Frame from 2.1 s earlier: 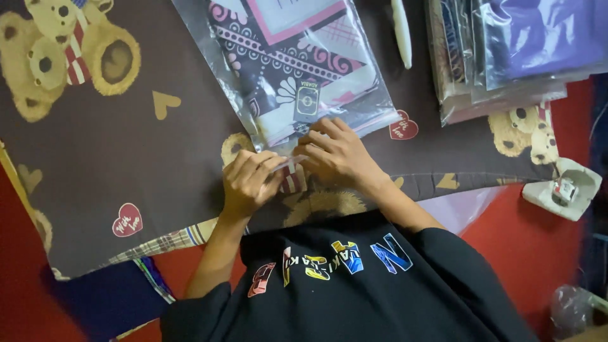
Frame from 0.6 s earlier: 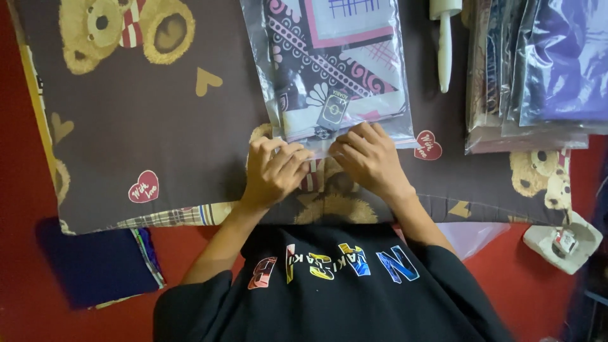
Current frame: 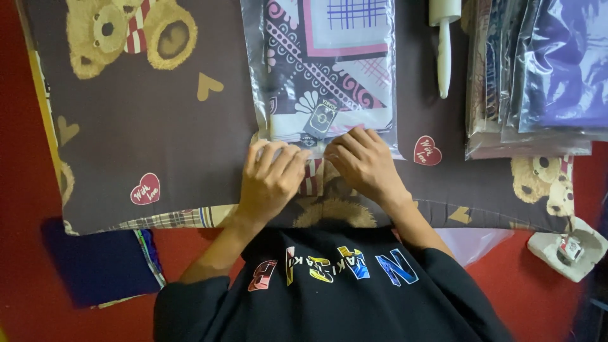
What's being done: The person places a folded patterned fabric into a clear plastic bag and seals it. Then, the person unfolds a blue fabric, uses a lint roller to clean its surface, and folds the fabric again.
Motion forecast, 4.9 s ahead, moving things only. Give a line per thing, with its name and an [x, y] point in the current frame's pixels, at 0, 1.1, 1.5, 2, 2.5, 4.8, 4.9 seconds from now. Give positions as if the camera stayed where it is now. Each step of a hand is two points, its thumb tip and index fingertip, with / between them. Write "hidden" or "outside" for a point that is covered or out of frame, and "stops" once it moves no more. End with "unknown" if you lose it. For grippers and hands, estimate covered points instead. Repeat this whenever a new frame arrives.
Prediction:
pink patterned fabric in clear plastic bag: [328, 62] [322, 67] [319, 70] [310, 90] [286, 103] hidden outside
left hand: [304, 155]/[307, 153] [322, 157]/[325, 157] [312, 163]/[308, 162] [255, 174]/[227, 188] [184, 99]/[187, 96] unknown
right hand: [329, 150]/[332, 153] [342, 152]/[342, 159] [349, 161]/[353, 173] [317, 208]/[331, 183] [328, 172]/[330, 139] unknown

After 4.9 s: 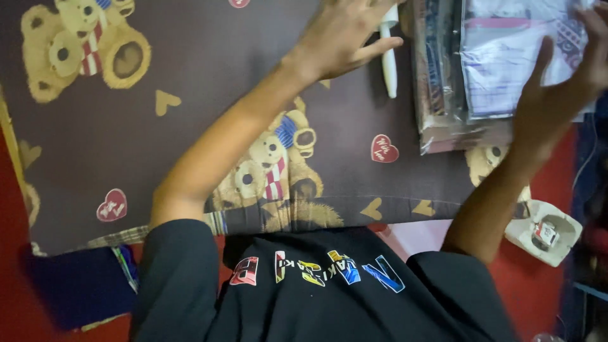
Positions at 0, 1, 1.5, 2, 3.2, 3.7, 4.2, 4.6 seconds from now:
blue fabric: [80, 288] [80, 288] [80, 288] [62, 185] outside [85, 216] [258, 61] [260, 58]
right hand: [524, 37]/[542, 19] [214, 99]/[198, 62] [120, 152]/[113, 153] [149, 142]/[134, 140] [49, 125]/[25, 110] [255, 118]/[269, 112] outside [308, 128]/[305, 112]

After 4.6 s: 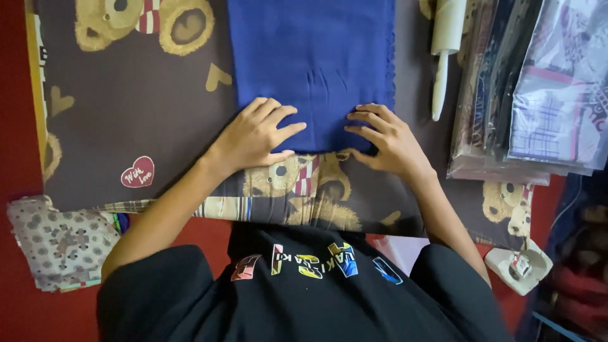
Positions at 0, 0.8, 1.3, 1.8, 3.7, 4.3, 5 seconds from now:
blue fabric: [313, 68] [315, 70] [315, 72] [315, 69] [321, 57] [313, 51] [307, 62]
left hand: [290, 151]/[299, 127] [281, 131]/[288, 136] [273, 125]/[286, 130] [327, 151]/[307, 109] [321, 63]/[323, 15] [257, 66]/[217, 48] [239, 113]/[249, 92]
right hand: [346, 146]/[347, 131] [364, 137]/[361, 123] [400, 105]/[390, 101] [358, 112]/[341, 104] [334, 51]/[340, 14] [353, 77]/[400, 56] [358, 120]/[401, 66]

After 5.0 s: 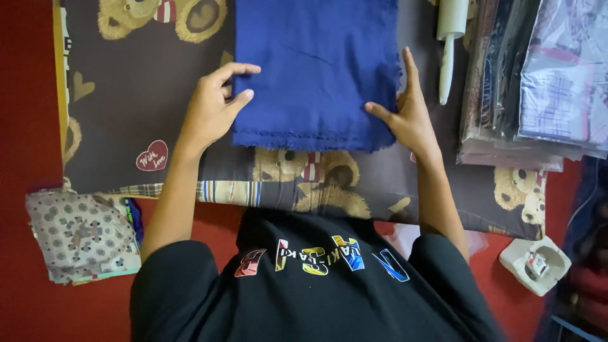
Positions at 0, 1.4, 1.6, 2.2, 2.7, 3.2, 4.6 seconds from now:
blue fabric: [316, 43] [290, 47] stops
white lint roller: [450, 36] [457, 32] [460, 33] [274, 100] [274, 85] [278, 75] [272, 84]
left hand: [251, 95]/[260, 73] [220, 28]/[222, 20] [240, 3]/outside outside outside outside outside
right hand: [366, 103]/[407, 48] [440, 47]/[470, 8] [453, 63]/[479, 3] [296, 118]/[285, 98] [295, 115]/[289, 88] [295, 114]/[292, 84] [291, 119]/[286, 93]

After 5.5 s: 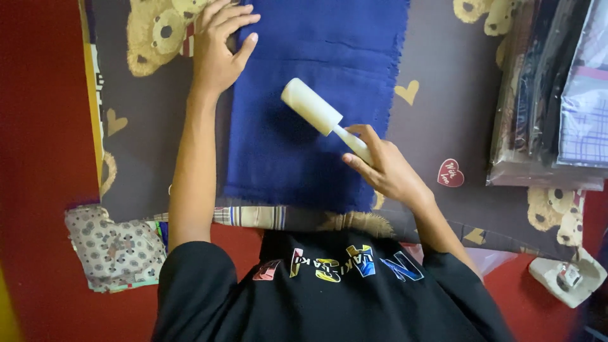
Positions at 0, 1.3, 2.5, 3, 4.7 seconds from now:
white lint roller: [330, 123] [365, 192] [387, 95] [388, 99] outside
left hand: [256, 32]/[260, 17] [261, 34]/[261, 17] [336, 200]/[342, 188] [335, 201]/[340, 193] [284, 178]/[267, 144]
right hand: [344, 156]/[347, 134] [388, 186]/[382, 173] [409, 117]/[406, 106] [411, 120]/[407, 110] [411, 6]/[422, 17]

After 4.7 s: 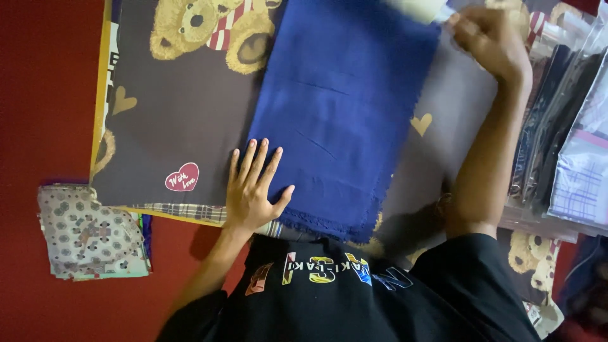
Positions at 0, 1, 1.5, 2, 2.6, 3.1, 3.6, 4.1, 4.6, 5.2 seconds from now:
white lint roller: [436, 10] [346, 44] hidden hidden [328, 115] [295, 170] [299, 187] [307, 201] [294, 206] [294, 176]
left hand: [291, 185]/[280, 149] [290, 186]/[279, 152] [290, 184]/[281, 153] [288, 187]/[279, 158] [219, 143]/[216, 132] [222, 141]/[222, 133] stops
right hand: [439, 42]/[448, 53] [373, 34]/[364, 24] unknown

